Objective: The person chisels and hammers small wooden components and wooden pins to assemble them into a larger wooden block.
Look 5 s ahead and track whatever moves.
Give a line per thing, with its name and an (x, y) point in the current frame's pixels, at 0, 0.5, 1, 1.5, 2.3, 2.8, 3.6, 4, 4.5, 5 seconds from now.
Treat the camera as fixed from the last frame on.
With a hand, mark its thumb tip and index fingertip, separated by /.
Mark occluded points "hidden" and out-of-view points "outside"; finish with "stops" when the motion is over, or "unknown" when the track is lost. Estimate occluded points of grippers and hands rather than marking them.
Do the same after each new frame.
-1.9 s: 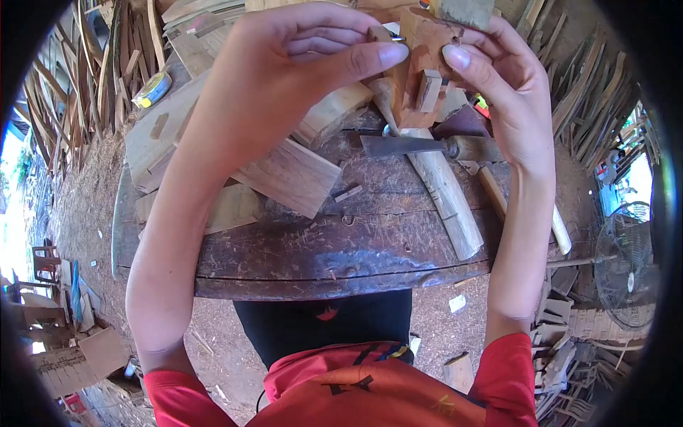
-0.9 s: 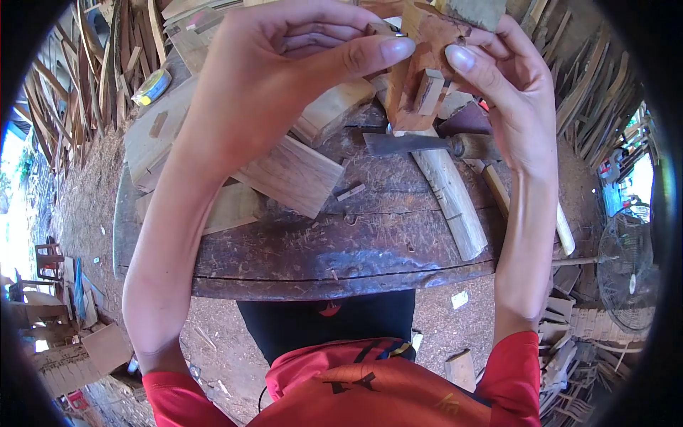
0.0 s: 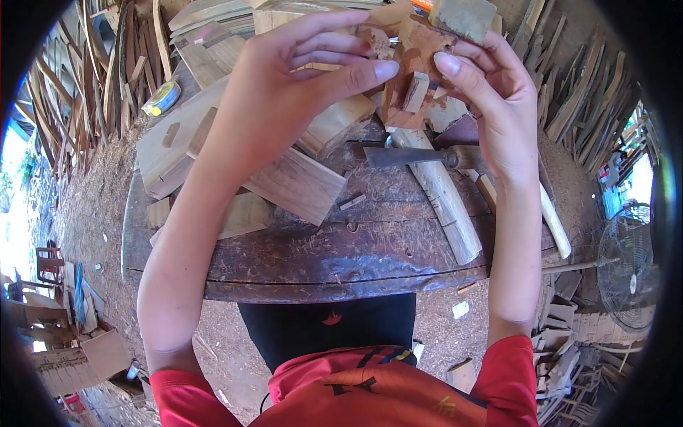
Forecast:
reddish wooden block with tenons: (423, 64) (415, 53) (400, 49) (399, 48) (393, 51) (389, 50) (391, 49) (390, 49) (387, 55) (397, 51)
small brown wood chip: (374, 41) (376, 33) (360, 29) (360, 29) (355, 28) (353, 28) (352, 27) (352, 27) (351, 28) (375, 25)
left hand: (382, 62)/(370, 26) (332, 62)/(334, 2) (346, 59)/outside (360, 47)/outside (359, 50)/(335, 6) (358, 49)/(336, 6) (353, 40)/(334, 5) (354, 42)/(335, 6) (353, 39)/(336, 6) (353, 44)/(343, 1)
right hand: (450, 63)/(454, 38) (433, 52)/(445, 30) (412, 49)/(432, 23) (407, 50)/(430, 25) (404, 53)/(418, 31) (407, 45)/(417, 21) (406, 48)/(438, 12) (407, 48)/(436, 11) (405, 51)/(432, 13) (417, 48)/(443, 10)

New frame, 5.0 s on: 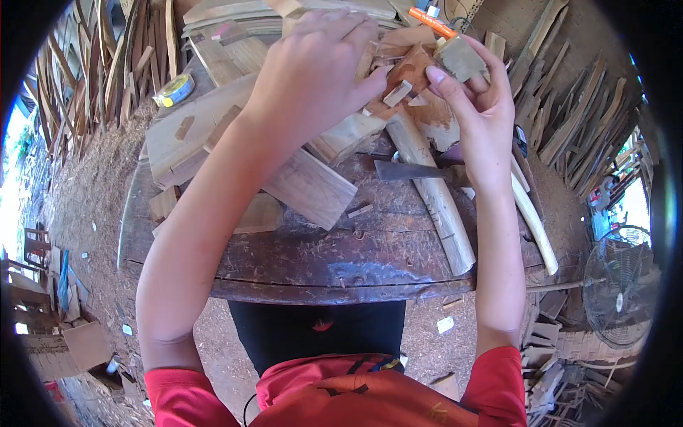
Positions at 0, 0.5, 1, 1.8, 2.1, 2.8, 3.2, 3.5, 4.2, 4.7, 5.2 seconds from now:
reddish wooden block with tenons: (416, 75) (421, 86) (481, 90) (471, 136) (469, 138) (468, 140) (466, 141) (465, 142) (465, 141) (465, 139) (464, 134)
small brown wood chip: (403, 50) (432, 53) (465, 60) (452, 114) (453, 117) (458, 120) (455, 120) (452, 120) (437, 126) (441, 132) (452, 131)
thin metal pin: hidden hidden (483, 65) (467, 112) (467, 115) hidden hidden hidden (448, 121) (448, 125) hidden
left hand: (379, 63)/(374, 22) (385, 71)/(403, 51) (462, 75)/(479, 42) (433, 131)/(450, 94) (436, 132)/(457, 101) (429, 132)/(462, 102) (425, 132)/(457, 102) (424, 132)/(454, 102) (419, 134)/(435, 114) (419, 136)/(440, 118) (430, 138)/(448, 120)
right hand: (436, 75)/(461, 41) (444, 82)/(461, 48) (521, 70)/(501, 48) (498, 104)/(485, 80) (494, 105)/(483, 82) (491, 106)/(485, 81) (488, 107)/(483, 82) (487, 108)/(481, 83) (486, 113)/(478, 83) (483, 114)/(479, 85) (474, 121)/(462, 102)

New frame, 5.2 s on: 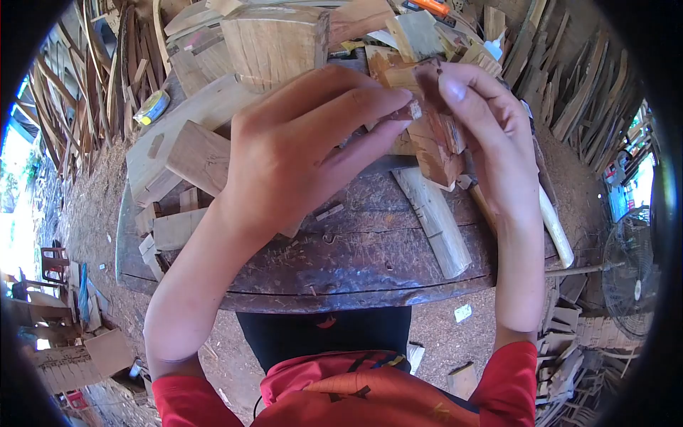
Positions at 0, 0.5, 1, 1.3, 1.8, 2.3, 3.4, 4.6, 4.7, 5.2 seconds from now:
reddish wooden block with tenons: (432, 112) (426, 139) (414, 167) (360, 173) (341, 218) (303, 237) (148, 333) (211, 309) (262, 290) (412, 230)
small brown wood chip: (409, 111) (404, 120) (397, 131) (393, 140) (358, 219) (404, 282) hidden hidden hidden hidden
thin metal pin: hidden hidden hidden hidden hidden (394, 252) hidden (366, 283) (460, 261) (499, 249)
left hand: (384, 123)/(399, 98) (388, 132)/(407, 102) (364, 178)/(367, 134) (366, 259)/(305, 178) (370, 266)/(349, 203) (318, 288)/(269, 248) (147, 365)/(156, 327) (201, 385)/(201, 299) (257, 369)/(236, 284) (408, 266)/(388, 216)
right hand: (440, 94)/(428, 72) (414, 128)/(402, 90) (413, 126)/(379, 128) (395, 137)/(359, 102) (403, 222)/(373, 187) (405, 258)/(418, 265) (174, 273)/(159, 259) (390, 290)/(382, 280) (468, 274)/(467, 258) (506, 256)/(508, 243)

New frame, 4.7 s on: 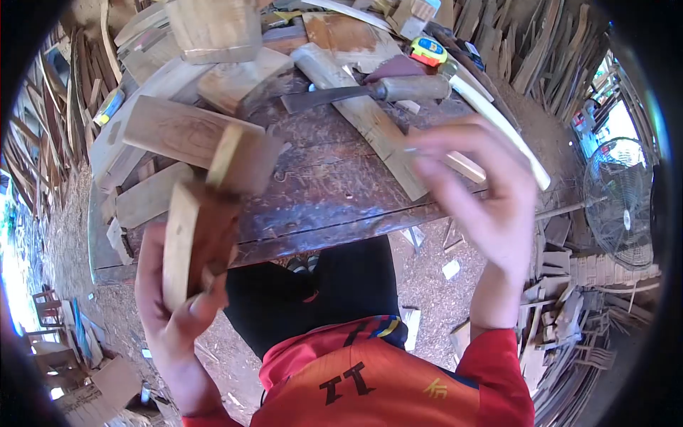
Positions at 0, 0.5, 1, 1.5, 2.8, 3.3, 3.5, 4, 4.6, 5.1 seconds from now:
reddish wooden block with tenons: (208, 219) (356, 131) (117, 187) (148, 188) (460, 213) (398, 151) (365, 163) (356, 163) (363, 169) (360, 174)
thin metal pin: (410, 149) (460, 157) hidden hidden hidden hidden hidden hidden (404, 205) (427, 179)
flat wooden slat with rounded end: (153, 194) (153, 194) (153, 194) (227, 195) (340, 178) (386, 201) (381, 189) (361, 187) (367, 194) (367, 194)
left hand: (204, 302)/(188, 228) (354, 164)/(328, 130) (116, 204)/(123, 191) (159, 205)/(160, 183) (462, 248)/(439, 186) (381, 187)/(363, 128) (354, 197)/(331, 138) (328, 190)/(330, 138) (337, 184)/(343, 137) (340, 184)/(351, 142)
right hand: (424, 164)/(415, 143) (470, 163)/(468, 148) (337, 195)/(302, 193) (260, 255)/(220, 263) (402, 279)/(393, 275) (408, 245)/(394, 240) (432, 233)/(423, 231) (388, 251)/(375, 244) (414, 216)/(406, 208) (430, 194)/(440, 175)

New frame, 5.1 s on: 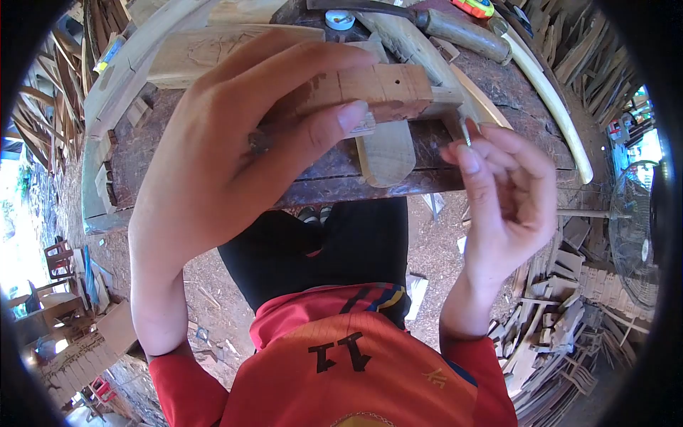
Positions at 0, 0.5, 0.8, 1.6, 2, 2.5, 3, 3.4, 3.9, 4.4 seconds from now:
reddish wooden block with tenons: (363, 96) (363, 99) (357, 98) (274, 99) (253, 109) (201, 146) (307, 94) (367, 76) (414, 67) (404, 71)
thin metal pin: (465, 132) (417, 68) (403, 73) (391, 33) hidden hidden hidden hidden hidden hidden
large dark nail: hidden hidden hidden hidden hidden hidden (94, 97) (352, 40) (407, 39) (406, 51)
left hand: (338, 117)/(362, 62) (345, 128)/(364, 66) (338, 116)/(357, 63) (332, 88)/(310, 53) (125, 99)/(120, 94) (137, 85)/(129, 81) (105, 125)/(101, 125) (333, 84)/(324, 63) (376, 77)/(374, 55) (377, 77)/(378, 55)
right hand: (467, 154)/(483, 131) (450, 73)/(424, 43) (420, 64)/(398, 32) (428, 39)/outside (148, 153)/(115, 148) (249, 119)/(214, 57) (376, 113)/(357, 63) (405, 110)/(399, 5) (408, 106)/outside (409, 112)/(412, 22)

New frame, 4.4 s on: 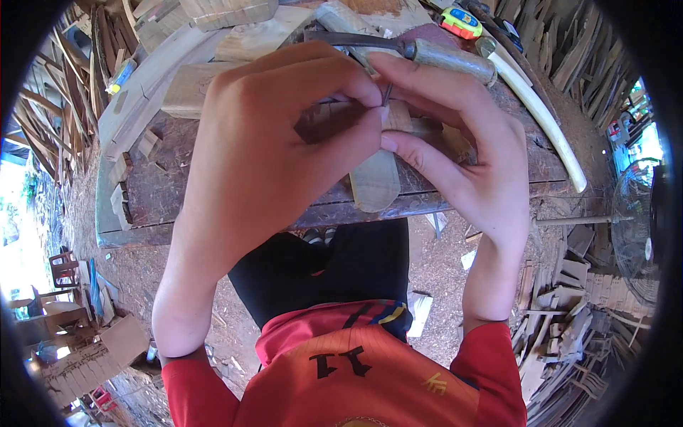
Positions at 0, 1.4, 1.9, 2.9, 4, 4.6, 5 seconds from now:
reddish wooden block with tenons: (379, 120) (373, 126) (368, 130) (368, 130) (373, 129) stops
large dark nail: (386, 94) (395, 83) (396, 84) (395, 87) stops
claw hammer with pale handle: (539, 112) (588, 52) hidden hidden (535, 82) (603, 47) (552, 61)
left hand: (363, 119)/(363, 100) (371, 108)/(361, 97) (374, 109)/(364, 97) (374, 109)/(369, 97) (382, 106)/(369, 103) (380, 110)/(370, 102) (381, 112)/(370, 105)
right hand: (392, 146)/(390, 69) (594, 61)/(579, 56) unknown

